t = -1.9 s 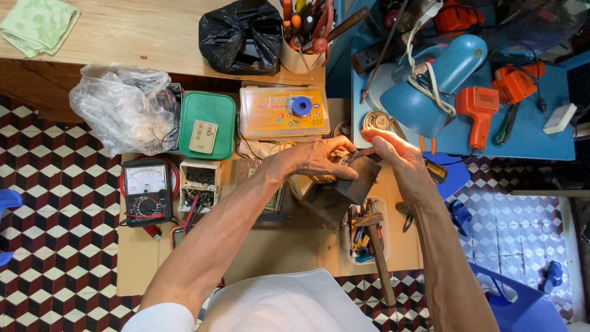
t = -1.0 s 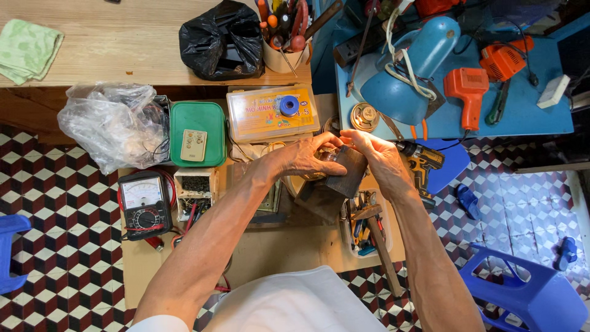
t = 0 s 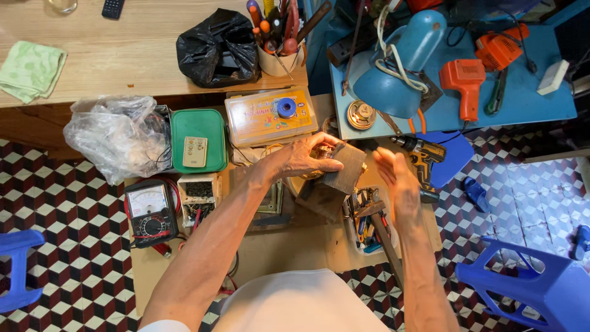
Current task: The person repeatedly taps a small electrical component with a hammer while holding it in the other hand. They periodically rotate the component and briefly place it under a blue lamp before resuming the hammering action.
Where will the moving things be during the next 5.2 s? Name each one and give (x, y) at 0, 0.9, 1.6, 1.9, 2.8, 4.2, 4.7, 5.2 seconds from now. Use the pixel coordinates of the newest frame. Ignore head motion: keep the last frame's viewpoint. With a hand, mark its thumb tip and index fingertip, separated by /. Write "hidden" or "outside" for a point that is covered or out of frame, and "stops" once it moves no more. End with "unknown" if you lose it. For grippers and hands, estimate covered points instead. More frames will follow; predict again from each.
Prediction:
hammer with wooden handle: (383, 238) (408, 206) (363, 165) (361, 166) (360, 162) (374, 174) (398, 200) (378, 235)
small transformer with iron core and copper coil: (341, 166) (346, 174) (341, 171) (341, 173) (340, 174) (338, 179) (340, 178) (355, 177)
left hand: (341, 169)/(342, 145) (338, 177)/(340, 151) (339, 173)/(337, 148) (340, 172)/(339, 149) (340, 173)/(340, 147) (336, 178)/(331, 149) (329, 179)/(318, 139) (360, 201)/(346, 165)
right hand: (399, 160)/(378, 154) (400, 223)/(405, 209) (365, 183)/(372, 160) (365, 186)/(370, 164) (364, 180)/(370, 163) (379, 195)/(384, 175) (406, 220)/(406, 199) (380, 216)/(382, 206)

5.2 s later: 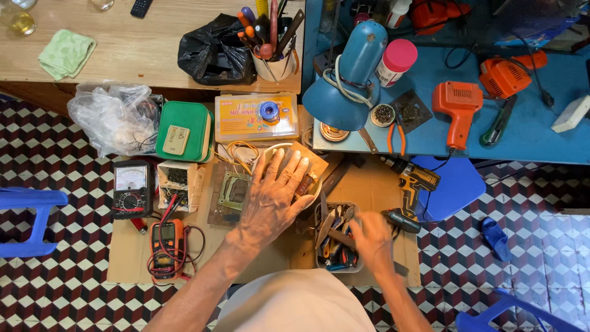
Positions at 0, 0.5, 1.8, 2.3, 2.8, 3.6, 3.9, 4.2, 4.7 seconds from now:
hammer with wooden handle: (352, 243) (354, 228) stops
small transformer with iron core and copper coil: (301, 172) (298, 167) (271, 152) (271, 152) (271, 152) (271, 152) (271, 152) (274, 156) (287, 159)
thin flat metal strip: (368, 140) (367, 132) (308, 160) (307, 131) (264, 187) (306, 153) (288, 142) (272, 130) (264, 129)
thin flat metal strip: hidden hidden (284, 154) (281, 160) (277, 166) stops
left hand: (313, 199)/(305, 160) (306, 211)/(297, 172) (273, 163)/(273, 161) (301, 176)/(291, 145) (256, 195)/(261, 181) (199, 136)/(203, 131) (213, 136)/(219, 143) (275, 153)/(276, 127) (293, 162)/(294, 136)
right hand: (354, 224)/(359, 214) (371, 151)/(373, 143) (347, 187)/(350, 178) (337, 152)/(343, 142) (283, 193)/(283, 188) (341, 163)/(347, 154) (321, 149)/(330, 142) (300, 141)/(308, 128) (291, 143)/(296, 128)

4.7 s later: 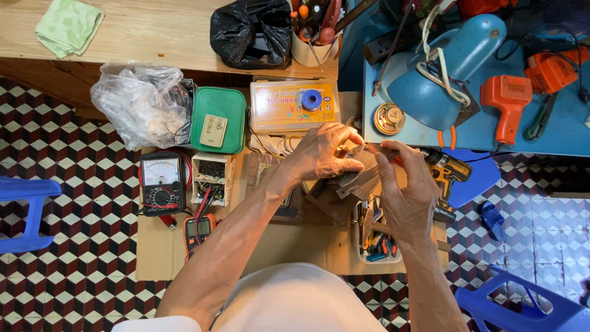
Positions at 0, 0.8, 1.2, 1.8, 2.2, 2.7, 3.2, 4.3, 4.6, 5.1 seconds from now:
thin flat metal strip: (378, 150) (378, 151) (377, 151) (377, 150) (376, 149) (375, 149) (367, 148) (354, 146) (355, 147) (363, 145)
right hand: (379, 158)/(388, 143) (375, 160)/(385, 146) (374, 161)/(384, 145) (378, 160)/(386, 145) (375, 162)/(384, 147) (376, 159)/(384, 145) (367, 158)/(374, 142) (358, 149)/(367, 137) (361, 144)/(370, 137) (369, 157)/(388, 130)

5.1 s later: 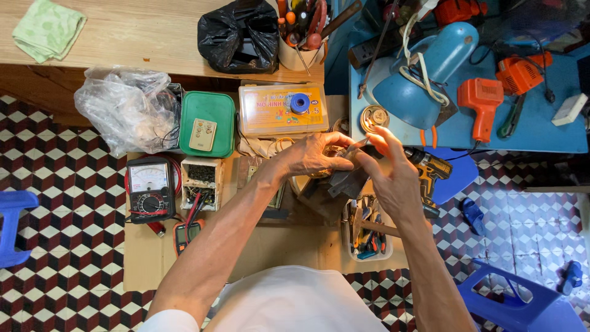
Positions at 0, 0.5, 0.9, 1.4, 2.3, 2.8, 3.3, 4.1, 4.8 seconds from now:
hammer with wooden handle: (382, 229) (397, 242) (387, 241) (403, 176) (397, 171) (399, 163) (397, 164) (399, 165) (390, 166)
right hand: (363, 157)/(379, 131) (373, 242)/(376, 231) (386, 242)/(386, 245) (392, 182)/(401, 158) (388, 179)/(396, 161) (387, 176)/(396, 159) (384, 176)/(391, 160) (382, 173)/(392, 158) (379, 176)/(387, 161)

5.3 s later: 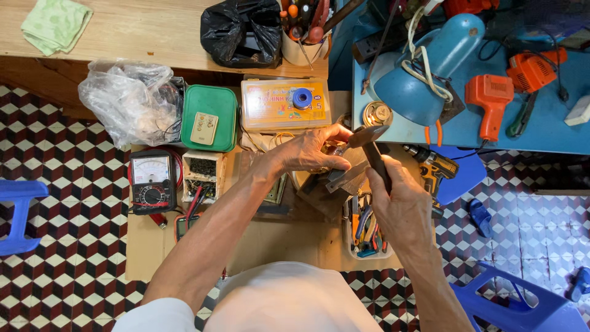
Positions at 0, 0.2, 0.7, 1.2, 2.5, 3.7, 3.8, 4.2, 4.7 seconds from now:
hammer with wooden handle: (376, 161) (387, 160) (375, 161) (383, 161) (371, 156) (386, 157) (393, 160) (383, 167) (389, 160)
left hand: (349, 169)/(355, 137) (349, 168)/(355, 137) (349, 168)/(355, 138) (346, 170)/(350, 139) (346, 171)/(351, 142) (342, 169)/(343, 139) (339, 172)/(337, 138) (338, 171)/(322, 129) (339, 171)/(315, 126)
right hand: (370, 170)/(378, 158) (376, 167)/(385, 154) (371, 170)/(379, 160) (373, 166)/(381, 154) (369, 168)/(377, 154) (383, 170)/(388, 159) (389, 171)/(390, 161) (370, 155)/(358, 154) (365, 147)/(361, 151)

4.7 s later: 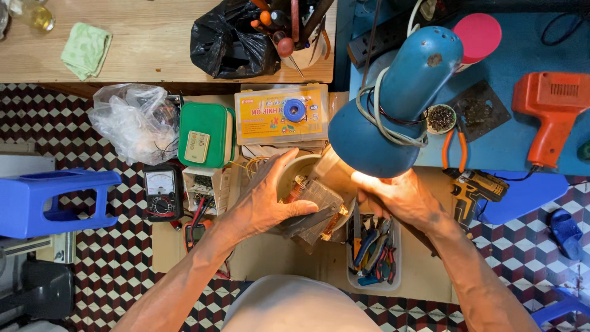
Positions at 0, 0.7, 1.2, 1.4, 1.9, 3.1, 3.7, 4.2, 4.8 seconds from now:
hammer with wooden handle: (387, 200) hidden hidden hidden hidden (394, 274) (359, 302) stops
small transformer with iron core and copper coil: (314, 208) (326, 188) (324, 186) (324, 185) (323, 187) (247, 256) (189, 257) (189, 257) (239, 225)
thin flat metal strip: (307, 223) (307, 223) (307, 223) (307, 223) (307, 223) (307, 223) (314, 227) (304, 268) (325, 199)
thin flat metal strip: (315, 231) (315, 231) (315, 231) (315, 231) (315, 231) (315, 231) (338, 272) (250, 285) (296, 213)
left hand: (313, 211)/(295, 150) (310, 209)/(293, 153) (307, 212)/(289, 156) (307, 211)/(290, 156) (308, 211)/(290, 157) (280, 208)/(272, 189) (296, 235)/(303, 237) (278, 259)/(288, 271) (315, 231)/(289, 160)
right hand: (356, 178)/(356, 180) (353, 179)/(352, 188) (354, 198)/(352, 190) (354, 202)/(349, 193) (352, 186)/(354, 192) (386, 263)/(386, 270) (376, 268)/(371, 261) (311, 280)/(319, 252) (325, 208)/(336, 194)

